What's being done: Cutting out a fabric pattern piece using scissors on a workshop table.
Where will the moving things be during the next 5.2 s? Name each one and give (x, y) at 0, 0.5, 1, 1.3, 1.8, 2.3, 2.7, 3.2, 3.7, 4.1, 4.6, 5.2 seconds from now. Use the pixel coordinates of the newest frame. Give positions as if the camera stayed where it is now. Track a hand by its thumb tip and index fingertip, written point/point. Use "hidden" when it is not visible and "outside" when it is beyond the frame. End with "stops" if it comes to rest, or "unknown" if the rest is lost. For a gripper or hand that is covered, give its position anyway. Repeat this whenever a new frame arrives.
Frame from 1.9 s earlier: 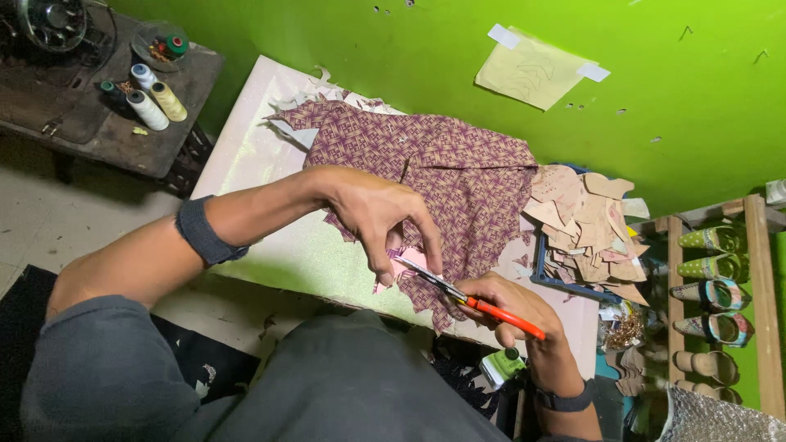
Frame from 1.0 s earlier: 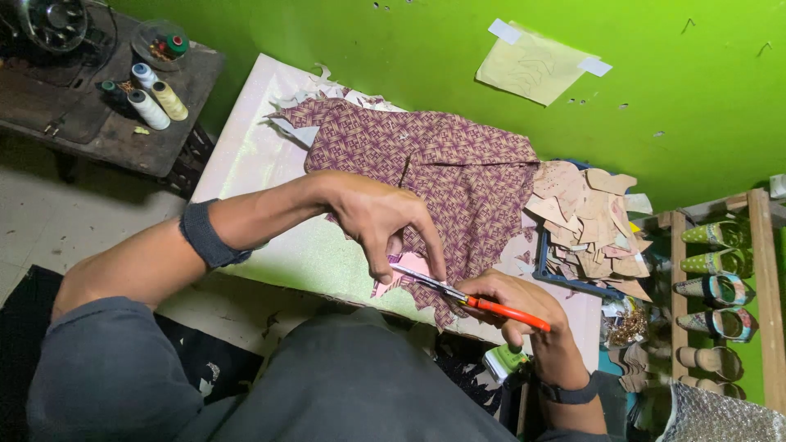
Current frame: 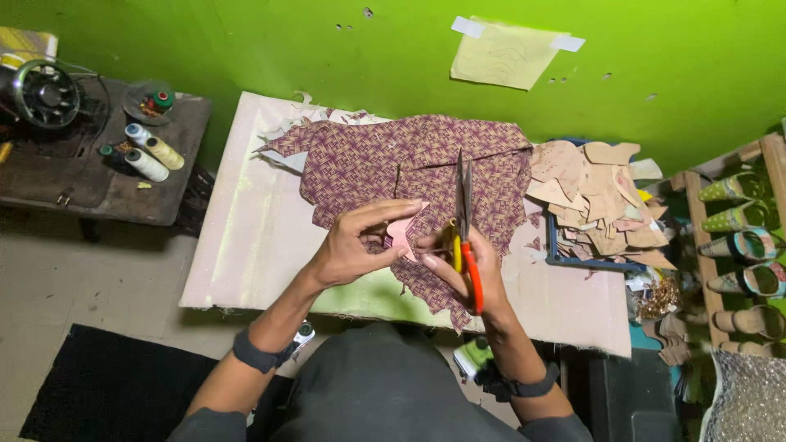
scissors with orange and yellow handles: (464, 239) (457, 223) (451, 229) (452, 228) (449, 274) (439, 277) (432, 275) (430, 270) (429, 267) (428, 262) (422, 257) (464, 234)
small pink pattern template: (400, 236) (412, 220) (401, 225) (398, 221) (373, 212) (383, 223) (393, 228) (398, 228) (402, 229) (402, 225) (399, 215) (401, 232)
small purple patterned fabric cutout: (404, 239) (414, 217) (403, 218) (400, 215) (377, 214) (387, 219) (395, 223) (400, 222) (403, 222) (402, 218) (399, 209) hidden
left hand: (403, 251)/(418, 206) (407, 245)/(386, 173) (398, 232)/(404, 223) (394, 230)/(397, 216) (371, 221)/(367, 206) (382, 230)/(381, 215) (388, 238)/(376, 217) (391, 238)/(385, 220) (395, 240)/(390, 223) (398, 233)/(392, 217) (396, 225)/(391, 211) (399, 240)/(393, 224)
right hand: (427, 259)/(436, 240) (413, 233)/(432, 219) (413, 240)/(438, 234) (416, 237)/(440, 232) (438, 294)/(459, 280) (431, 301)/(444, 285) (421, 300)/(436, 282) (418, 293)/(433, 278) (423, 297)/(433, 273) (420, 291)/(429, 273) (419, 282)/(422, 277) (442, 249)/(440, 238)

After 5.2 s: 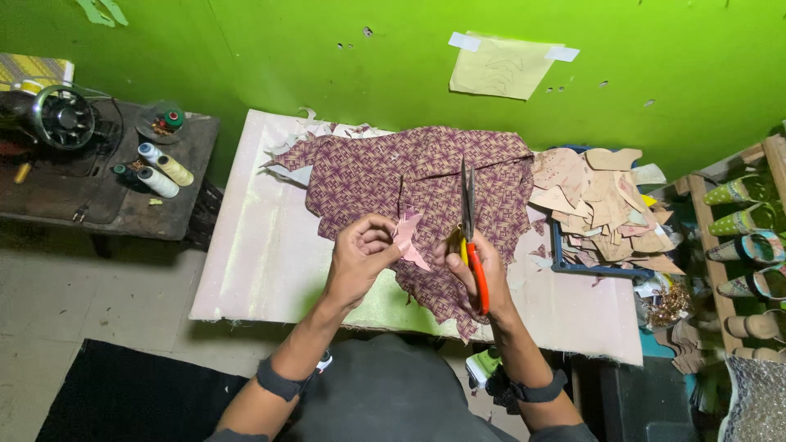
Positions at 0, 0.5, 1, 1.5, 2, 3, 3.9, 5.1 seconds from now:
scissors with orange and yellow handles: (469, 241) (466, 227) (464, 230) (456, 244) (432, 268) (431, 267) (473, 237) (466, 252)
small pink pattern template: (408, 239) (406, 249) (400, 225) (386, 216) (381, 214) (386, 214) (415, 245) (399, 228)
small purple patterned fabric cutout: hidden hidden (395, 219) (382, 210) (377, 208) (382, 208) (408, 240) (402, 224)
left hand: (405, 247)/(399, 232) (401, 255)/(404, 239) (408, 237)/(406, 218) (397, 224)/(391, 211) (398, 224)/(392, 210) (400, 224)/(395, 213) (421, 259)/(417, 243) (401, 230)/(396, 219)
right hand: (448, 255)/(447, 245) (428, 245)/(445, 234) (426, 241)/(442, 235) (420, 256)/(436, 247) (422, 284)/(429, 284) (426, 286)/(434, 290) (433, 249)/(450, 245) (435, 267)/(446, 268)

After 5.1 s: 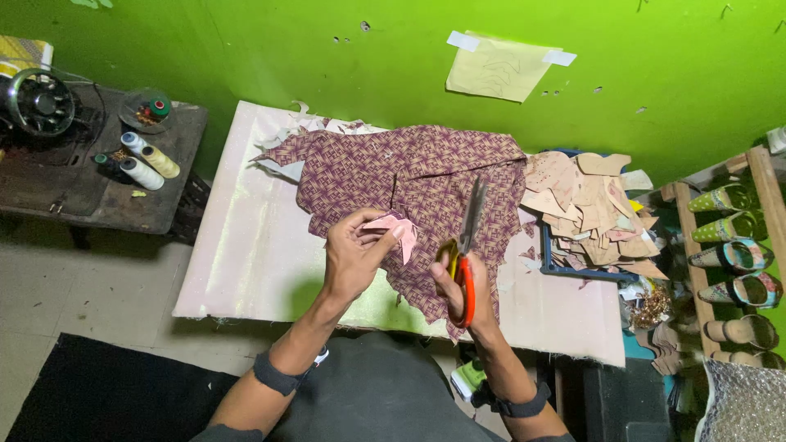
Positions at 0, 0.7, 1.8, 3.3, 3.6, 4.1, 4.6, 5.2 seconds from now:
scissors with orange and yellow handles: (463, 254) (429, 280) (429, 283) (453, 268) (440, 286) (433, 287) (435, 287) (433, 280)
small pink pattern template: (397, 228) (400, 229) (403, 227) (405, 243) (407, 241) (406, 247) (405, 246) (414, 249)
left hand: (399, 231)/(395, 219) (402, 230)/(397, 222) (405, 230)/(400, 225) (408, 236)/(404, 228) (409, 236)/(406, 227) (409, 243)/(405, 235) (408, 243)/(404, 233) (418, 244)/(413, 235)
right hand: (432, 269)/(442, 270) (428, 306)/(424, 298) (425, 312)/(424, 305) (441, 277)/(438, 278) (440, 304)/(431, 303) (431, 305)/(430, 304) (430, 305)/(438, 305) (434, 304)/(425, 297)

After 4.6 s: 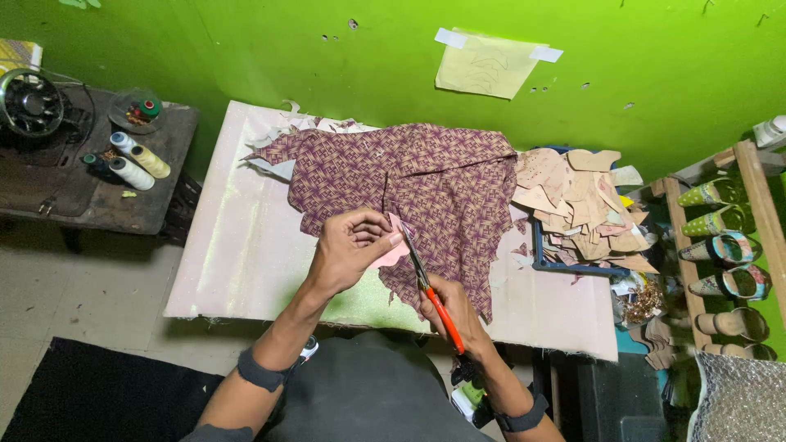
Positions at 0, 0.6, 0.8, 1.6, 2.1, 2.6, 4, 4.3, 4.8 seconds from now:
scissors with orange and yellow handles: (425, 284) (423, 276) (422, 275) (457, 259) (459, 251) (470, 249) (444, 277) (427, 283) (425, 282)
small pink pattern template: (394, 243) (403, 245) (404, 244) (403, 269) (406, 266) (412, 259) (404, 244) stops
left hand: (397, 240)/(393, 230) (407, 241)/(402, 232) (408, 239)/(403, 234) (406, 267)/(405, 262) (408, 257)/(409, 249) (411, 252)/(414, 240) (406, 239)/(405, 233) stops
right hand: (420, 301)/(429, 302) (423, 300)/(416, 294) (424, 298)/(415, 295) (417, 271)/(425, 267) (419, 261)/(437, 259) (430, 255)/(447, 255) (427, 286)/(438, 288) (430, 304)/(418, 299) (425, 298)/(421, 300)

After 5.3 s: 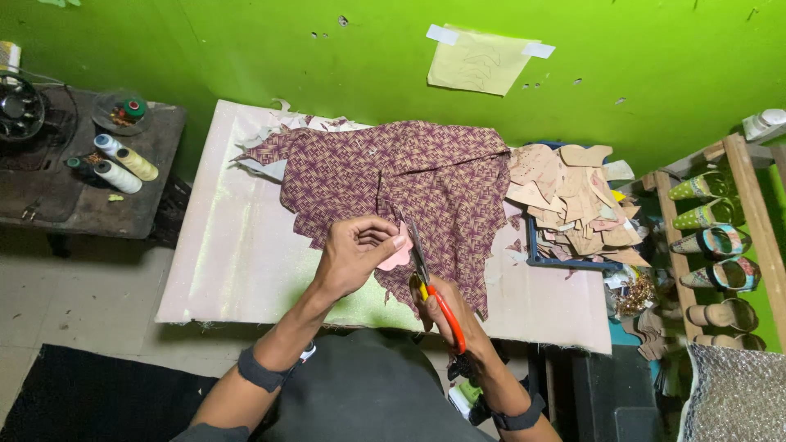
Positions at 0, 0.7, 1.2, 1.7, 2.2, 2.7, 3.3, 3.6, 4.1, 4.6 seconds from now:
scissors with orange and yellow handles: (425, 280) (424, 281) (441, 269) (491, 300) (494, 276) (482, 291) stops
small pink pattern template: (399, 249) (398, 253) (395, 255) (428, 278) (486, 274) (487, 271) (441, 267) (374, 294) (271, 306) (240, 251)
small purple patterned fabric cutout: hidden hidden hidden hidden (479, 271) (479, 272) (411, 278) (348, 307) (251, 327) (192, 276)
left hand: (401, 241)/(400, 233) (402, 243)/(401, 238) (399, 251)/(396, 247) (424, 283)/(427, 274) (488, 277)/(483, 274) (488, 276)/(480, 277) (413, 284)/(412, 279) (364, 310)/(358, 304) (243, 330)/(239, 324) (188, 276)/(186, 275)
right hand: (433, 299)/(417, 302) (422, 300)/(425, 301) (424, 279)/(441, 285) (484, 320)/(503, 302) (502, 292)/(505, 285) (500, 267)/(492, 267) (438, 270)/(431, 258) (362, 304)/(361, 299) (258, 317)/(259, 307) (227, 261)/(233, 250)

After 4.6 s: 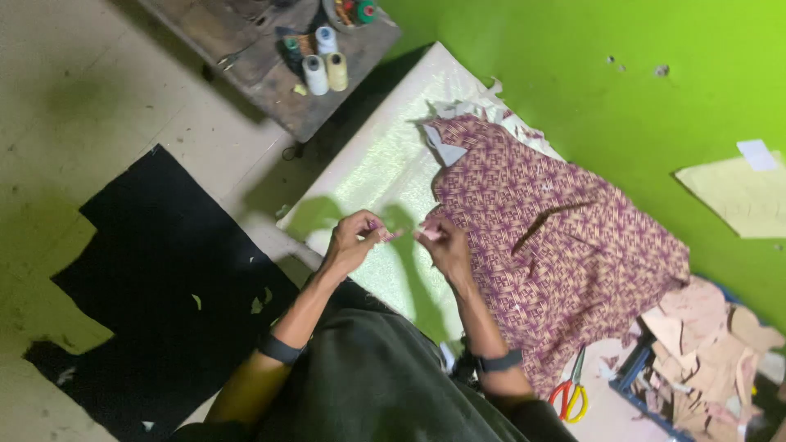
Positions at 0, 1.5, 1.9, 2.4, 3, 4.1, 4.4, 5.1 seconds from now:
small pink pattern template: (429, 232) (448, 158) (471, 135) (455, 177) (513, 310) (527, 355) (600, 367) (609, 360)
large purple patterned fabric: (550, 239) (550, 239) (550, 239) (550, 239) (550, 239) (562, 253) (620, 289) (622, 271)
small purple patterned fabric cutout: (386, 233) (427, 148) (444, 114) hidden hidden hidden hidden hidden
left hand: (383, 231)/(381, 229) (427, 139)/(426, 137) (444, 115)/(433, 92) (444, 171)/(442, 174) (510, 295)/(510, 296) (475, 303)/(469, 302) (556, 337)/(565, 361) (579, 297)/(575, 307)
right hand: (414, 235)/(422, 226) (437, 151)/(445, 150) (464, 124)/(480, 133) (465, 185)/(469, 185) (518, 318)/(521, 318) (534, 364)/(535, 363) (613, 378)/(612, 372) (627, 369)/(625, 366)

